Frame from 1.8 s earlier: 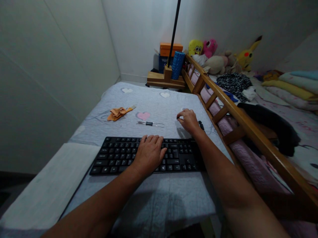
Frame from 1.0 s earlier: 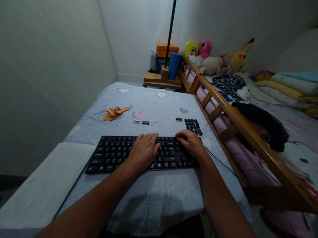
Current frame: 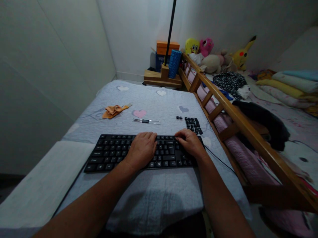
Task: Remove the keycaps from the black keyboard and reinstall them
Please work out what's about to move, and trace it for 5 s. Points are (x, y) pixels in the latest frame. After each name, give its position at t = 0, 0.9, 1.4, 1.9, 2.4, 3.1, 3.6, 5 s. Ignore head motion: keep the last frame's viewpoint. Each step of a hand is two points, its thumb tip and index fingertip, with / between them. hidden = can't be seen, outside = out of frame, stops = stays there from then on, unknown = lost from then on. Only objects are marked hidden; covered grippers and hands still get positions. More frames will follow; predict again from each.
black keycap: (177, 118) (177, 118) (177, 118) (177, 118) (177, 118) (177, 118) (178, 117) (180, 137)
right hand: (177, 138)/(175, 138) (177, 138)/(175, 138) (177, 136)/(175, 139) (176, 136)/(175, 139) (176, 137)/(175, 139) (184, 124)/(182, 124) (179, 117)/(178, 115) (182, 138)/(179, 138)

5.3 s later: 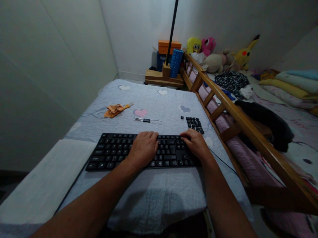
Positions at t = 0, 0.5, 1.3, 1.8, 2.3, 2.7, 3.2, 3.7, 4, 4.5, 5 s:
black keycap: (182, 118) (182, 118) (182, 118) (182, 118) (182, 118) (182, 118) (182, 118) (182, 117) (182, 117) (185, 119) (188, 135)
right hand: (183, 138)/(179, 138) (183, 138)/(179, 138) (182, 136)/(182, 138) (182, 136)/(182, 139) (182, 137)/(182, 138) (182, 136)/(182, 135) (187, 125)/(185, 126) (183, 117)/(181, 117) (183, 118)/(181, 118) (186, 120)/(185, 121) (189, 136)/(186, 136)

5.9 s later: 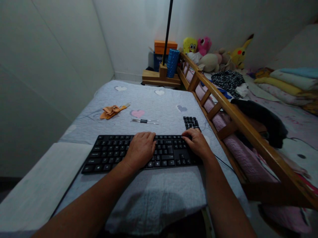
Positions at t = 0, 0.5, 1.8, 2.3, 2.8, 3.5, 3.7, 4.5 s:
left hand: (155, 141)/(155, 136) (155, 141)/(156, 136) (155, 141)/(155, 137) (155, 141)/(156, 137) (155, 141)/(155, 136) (156, 142)/(156, 135) (160, 146)/(158, 135) (157, 170)/(165, 139)
right hand: (184, 137)/(182, 138) (184, 136)/(182, 138) (183, 136)/(182, 138) (183, 136)/(183, 138) (183, 136)/(182, 137) (201, 128)/(199, 128) (198, 129)/(196, 130) (195, 131)/(193, 132)

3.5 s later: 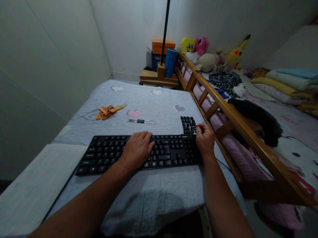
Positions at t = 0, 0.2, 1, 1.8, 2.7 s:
left hand: (153, 142)/(152, 135) (157, 146)/(155, 135) (154, 171)/(162, 139) stops
right hand: (197, 127)/(195, 128) (195, 129)/(193, 130) (192, 131)/(190, 131) (188, 132)/(187, 132) (189, 132)/(188, 133)

